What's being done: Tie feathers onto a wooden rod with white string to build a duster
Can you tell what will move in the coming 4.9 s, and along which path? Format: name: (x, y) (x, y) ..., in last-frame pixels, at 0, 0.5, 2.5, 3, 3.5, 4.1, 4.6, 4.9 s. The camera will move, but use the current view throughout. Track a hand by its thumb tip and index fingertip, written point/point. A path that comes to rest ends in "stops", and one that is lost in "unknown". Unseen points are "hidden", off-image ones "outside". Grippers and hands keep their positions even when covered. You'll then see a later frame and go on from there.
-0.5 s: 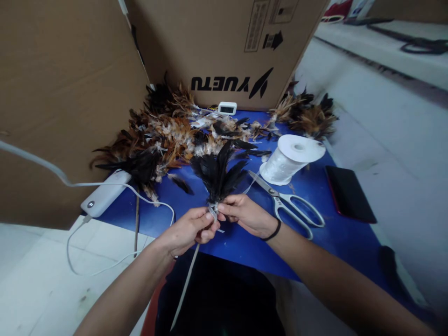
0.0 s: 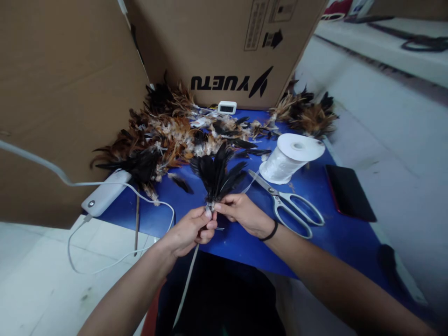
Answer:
wooden rod with black feathers: (211, 203) (214, 203) (208, 201) (215, 200) (218, 195) stops
white string: (249, 187) (248, 188) (244, 195) hidden hidden (251, 189) stops
right hand: (214, 205)/(219, 212) (214, 205)/(221, 216) (217, 212)/(211, 220) (212, 204)/(229, 219) (218, 198)/(234, 210) (219, 201)/(225, 212) stops

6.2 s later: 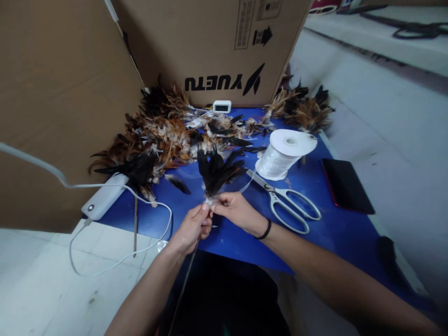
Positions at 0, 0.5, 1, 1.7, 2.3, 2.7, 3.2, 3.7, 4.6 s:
wooden rod with black feathers: (210, 198) (213, 198) (211, 196) (211, 195) (203, 188) (200, 189) (201, 189) (193, 177) (198, 178)
white string: (246, 187) (245, 184) (245, 184) (246, 184) (247, 185) (247, 184) (242, 182) stops
left hand: (211, 202)/(210, 215) (213, 204)/(213, 216) (210, 201)/(210, 215) (211, 201)/(210, 214) (203, 193)/(203, 205) (200, 194)/(200, 206) (202, 193)/(203, 204) (192, 182)/(195, 193) (196, 185)/(196, 194)
right hand: (212, 208)/(212, 211) (216, 198)/(221, 208) (215, 198)/(220, 207) (211, 197)/(218, 205) (211, 198)/(210, 204) (210, 199)/(207, 204) (209, 194)/(207, 199) (200, 181)/(197, 185) (196, 179)/(199, 185)

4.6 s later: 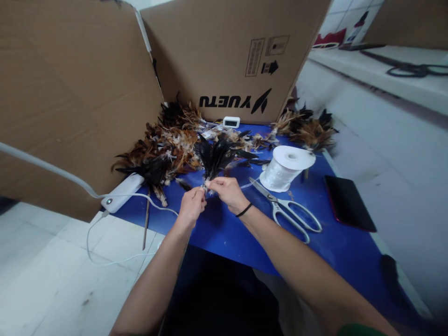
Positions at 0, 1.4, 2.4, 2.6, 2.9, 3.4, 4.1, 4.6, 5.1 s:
right hand: (206, 183)/(208, 189) (206, 186)/(209, 197) (205, 184)/(206, 191) (206, 185)/(209, 193) (207, 184)/(214, 195) (204, 185)/(214, 195) (205, 187)/(207, 195) (206, 187)/(208, 198) (207, 183)/(208, 192)

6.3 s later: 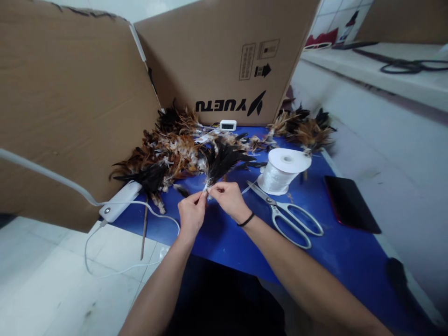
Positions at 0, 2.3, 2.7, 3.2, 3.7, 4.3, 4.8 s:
wooden rod with black feathers: (209, 184) (207, 185) (209, 182) (210, 182) (207, 183) (211, 169) (213, 165)
white string: (245, 190) (245, 188) (247, 186) (248, 185) (249, 186) (245, 157) (253, 146)
left hand: (207, 193)/(210, 200) (208, 192)/(210, 186) (209, 191)/(214, 189) (211, 190)/(210, 199) (210, 189)/(210, 197) (216, 172)/(215, 174) (218, 169)/(218, 169)
right hand: (209, 189)/(208, 195) (209, 189)/(215, 198) (208, 185)/(213, 194) (209, 186)/(214, 195) (209, 186)/(211, 193) (262, 152)/(263, 154) (279, 129)/(283, 132)

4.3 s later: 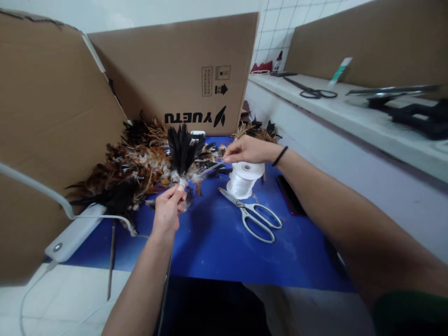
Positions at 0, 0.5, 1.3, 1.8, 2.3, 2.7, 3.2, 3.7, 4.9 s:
wooden rod with black feathers: (182, 182) (183, 178) (163, 183) (142, 189) (137, 190) (137, 193) (134, 197) (138, 196) (142, 197)
white string: (214, 167) (219, 157) (176, 198) stops
small tuft of dark and pale feathers: hidden hidden hidden (192, 171) (180, 168) (184, 166) (173, 164) (160, 162) (175, 160)
left hand: (187, 186)/(187, 186) (189, 182)/(189, 182) (168, 188)/(169, 189) (145, 192)/(150, 192) (139, 195)/(143, 201) (139, 198)/(143, 204) (136, 201)/(142, 203) (141, 200)/(146, 202) (144, 201)/(148, 206)
right hand: (226, 162)/(227, 164) (237, 142)/(241, 144) (214, 188)/(207, 189) (185, 172)/(187, 165) (176, 175)/(180, 169) (186, 168)/(187, 168) (190, 152)/(188, 150) (186, 144)/(182, 139) (190, 161)/(192, 162)

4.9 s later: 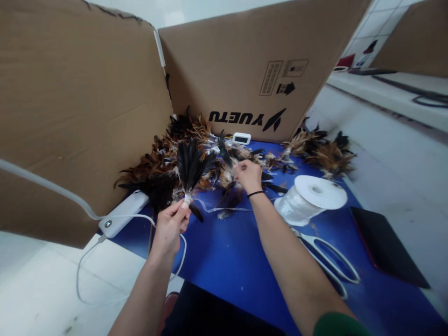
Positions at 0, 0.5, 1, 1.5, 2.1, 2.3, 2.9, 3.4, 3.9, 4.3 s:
wooden rod with black feathers: (188, 197) (186, 197) (174, 200) (164, 203) (161, 203) (165, 202) (172, 205) (175, 204) (181, 204) (187, 202)
white string: (224, 209) (224, 209) (224, 209) (224, 209) (224, 209) (224, 209) (224, 209) (224, 209) (224, 209) (205, 208)
left hand: (190, 202)/(192, 208) (188, 203)/(190, 209) (176, 207)/(180, 205) (164, 209)/(171, 207) (161, 209)/(167, 207) (166, 208)/(172, 206) (174, 210)/(179, 208) (177, 212)/(182, 208) (181, 212)/(186, 207) (190, 211)/(190, 218)
right hand: (235, 165)/(236, 166) (233, 170)/(231, 170) (202, 180)/(206, 175) (208, 169)/(208, 166) (206, 171)/(204, 165) (219, 167)/(222, 163) (237, 169)/(236, 167) (229, 169)/(225, 163) (249, 171)/(245, 170) (205, 209)/(201, 199)

